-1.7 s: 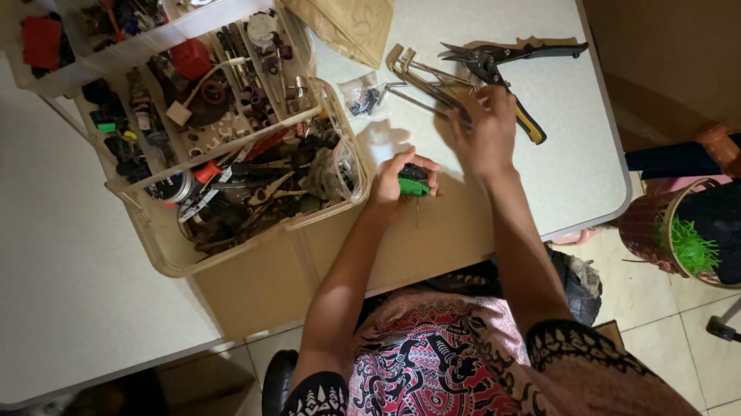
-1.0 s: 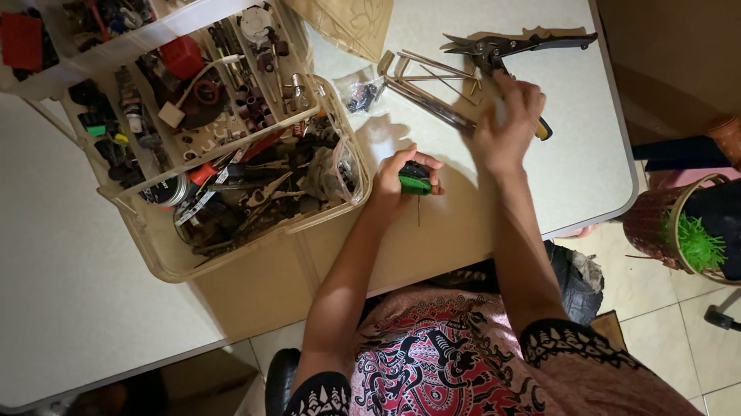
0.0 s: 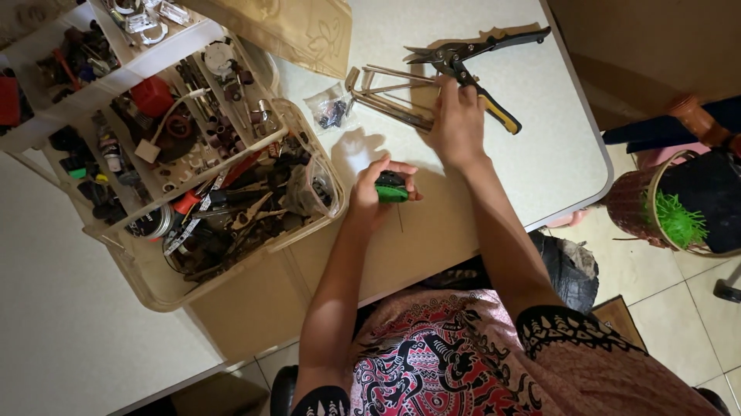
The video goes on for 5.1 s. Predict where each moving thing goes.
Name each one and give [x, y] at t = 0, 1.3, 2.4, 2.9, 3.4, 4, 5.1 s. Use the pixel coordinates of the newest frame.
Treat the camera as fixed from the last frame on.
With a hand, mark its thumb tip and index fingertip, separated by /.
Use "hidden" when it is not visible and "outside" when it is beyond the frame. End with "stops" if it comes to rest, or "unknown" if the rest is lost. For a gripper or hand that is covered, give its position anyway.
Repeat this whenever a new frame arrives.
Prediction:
green and black hex key holder: [391, 187] [390, 194] [396, 204] [398, 206] [398, 206] [403, 209] [396, 204]
small thin hex key: hidden [445, 154] [444, 153] [443, 159] [446, 164] [453, 164] [451, 178]
left hand: [382, 157]/[410, 171] [391, 160]/[402, 185] [404, 169]/[414, 178] [406, 164]/[418, 174] [400, 165]/[416, 183] [414, 176]/[419, 187] [403, 167]/[410, 186]
right hand: [439, 107]/[437, 81] [423, 177]/[428, 174] [423, 178]/[470, 126] [428, 176]/[465, 129] [436, 171]/[471, 139] [433, 170]/[466, 153] [445, 184]/[436, 180]

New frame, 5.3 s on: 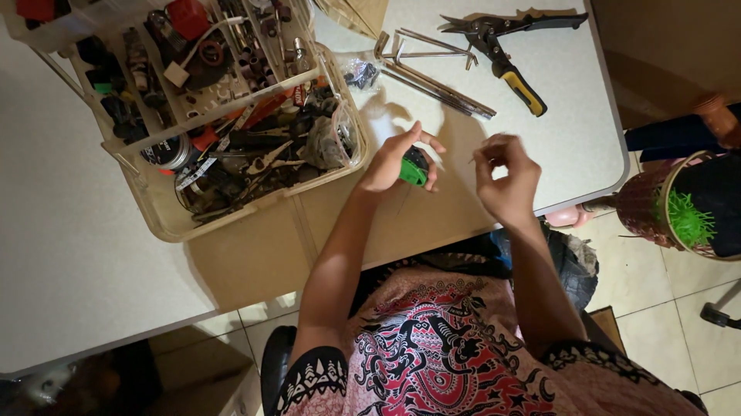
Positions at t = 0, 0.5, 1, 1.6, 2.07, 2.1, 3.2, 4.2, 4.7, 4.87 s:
small thin hex key: [477, 158] [486, 135] [464, 142] [456, 137] [449, 146] [448, 147] [436, 152] [409, 192] stops
left hand: [414, 123]/[439, 152] [423, 134]/[433, 167] [425, 133]/[434, 168] [420, 129]/[431, 163] [428, 135]/[441, 162] [428, 135]/[441, 163] [419, 134]/[425, 166] [421, 132]/[427, 158] [419, 133]/[432, 160] [420, 134]/[428, 165]
right hand: [478, 153]/[485, 147] [462, 153]/[514, 117] [440, 161]/[486, 127] [438, 157]/[475, 120] [435, 169]/[465, 127] [435, 170]/[465, 128] [421, 196]/[453, 124] [420, 196]/[422, 165] [420, 196]/[422, 171] [420, 195]/[421, 172]

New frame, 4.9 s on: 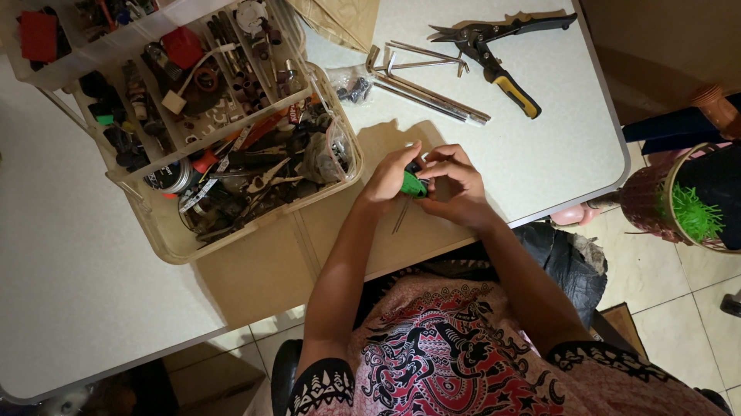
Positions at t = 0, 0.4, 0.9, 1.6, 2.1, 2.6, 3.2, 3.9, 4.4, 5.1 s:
right hand: [418, 202]/[418, 179] [419, 203]/[420, 181] [420, 199]/[426, 175] [420, 202]/[420, 179] [419, 200]/[424, 181] [418, 201]/[422, 182] [418, 201]/[424, 183] [417, 201]/[421, 180] [421, 198]/[424, 178] [426, 181]/[426, 174]

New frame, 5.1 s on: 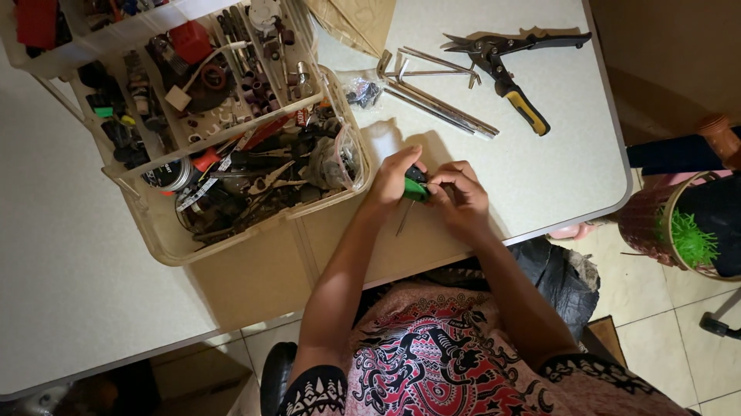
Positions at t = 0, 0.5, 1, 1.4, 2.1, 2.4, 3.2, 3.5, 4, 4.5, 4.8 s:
green and black hex key holder: [415, 185] [415, 189] [415, 186] [410, 184] [410, 182] [412, 183] [419, 156] [428, 175] [425, 177] [431, 181] [442, 185]
medium silver hex key: [439, 59] [439, 59] [439, 59] [439, 59] [431, 59] [460, 45] [513, 161] [521, 148] [483, 162] [480, 160] [489, 158]
left hand: [415, 148]/[421, 167] [420, 148]/[425, 170] [422, 145]/[426, 174] [414, 144]/[421, 171] [416, 143]/[421, 170] [416, 147]/[422, 171] [402, 146]/[437, 129] [405, 140]/[455, 135] [414, 143]/[462, 150] [423, 146]/[466, 153] [437, 156]/[468, 173]
right hand: [428, 190]/[429, 183] [466, 169]/[460, 167] [499, 93]/[500, 68] [461, 73]/[461, 60] [462, 72]/[462, 66] [495, 60]/[497, 56] [573, 144]/[563, 148] [576, 142]/[570, 140] [509, 147]/[520, 142] [506, 142]/[515, 135] [492, 143]/[500, 133]

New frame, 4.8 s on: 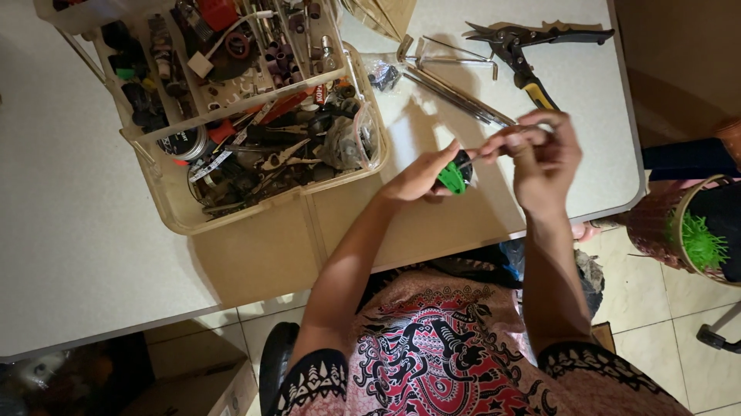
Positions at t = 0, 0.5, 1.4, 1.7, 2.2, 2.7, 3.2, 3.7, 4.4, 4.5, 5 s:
green and black hex key holder: [455, 173] [457, 170] [455, 176] [455, 176] [459, 162] [461, 157] [456, 154] [454, 153] [455, 152] stops
medium silver hex key: [509, 143] [511, 146] [516, 154] [500, 148] [468, 154] [454, 172] [441, 173] [434, 178] [430, 184] hidden hidden
left hand: [453, 142]/[482, 163] [451, 144]/[483, 157] [452, 144]/[487, 165] [450, 143]/[475, 173] [441, 137]/[459, 109] [453, 140]/[471, 134] [445, 136]/[470, 130] [439, 135]/[464, 128] [444, 131]/[465, 129] stops
right hand: [512, 130]/[522, 119] [506, 139]/[537, 125] [523, 140]/[555, 134] [502, 140]/[529, 129] [483, 143]/[494, 119] [469, 185]/[494, 133] [460, 179]/[480, 144] [461, 180]/[470, 152] [475, 58]/[471, 27] [470, 50]/[464, 20] [470, 49]/[467, 9]

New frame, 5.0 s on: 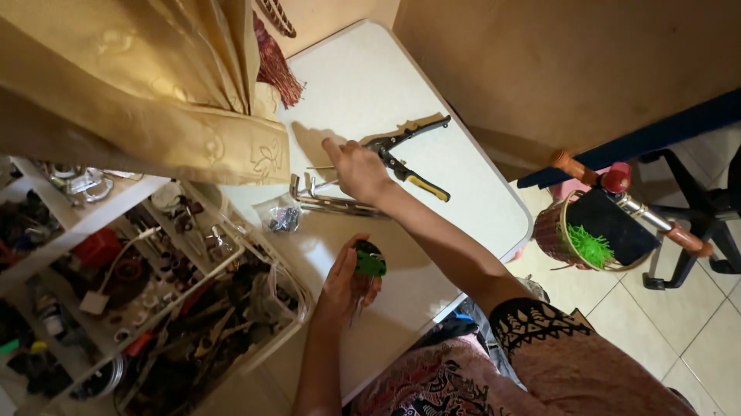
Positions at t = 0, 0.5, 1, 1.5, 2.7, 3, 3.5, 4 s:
green and black hex key holder: [369, 260] [361, 262] [360, 266] [356, 274] [351, 284] [361, 287] [365, 286] [367, 284]
slim silver hex key: [323, 168] [318, 172] [357, 170] [418, 231] [401, 273] [393, 279] [383, 278] [375, 269]
left hand: [349, 249]/[367, 236] [340, 252]/[360, 238] [338, 255]/[360, 242] [344, 264]/[353, 251] [349, 283]/[353, 250] [348, 283]/[366, 248] [358, 284]/[370, 247] [364, 281]/[371, 261]
right hand: [347, 166]/[330, 141] [335, 169]/[320, 151] [362, 176]/[359, 155] [416, 241]/[422, 228] [396, 265]/[401, 250] [387, 264]/[428, 236] [380, 273]/[402, 229] [372, 267]/[381, 221]

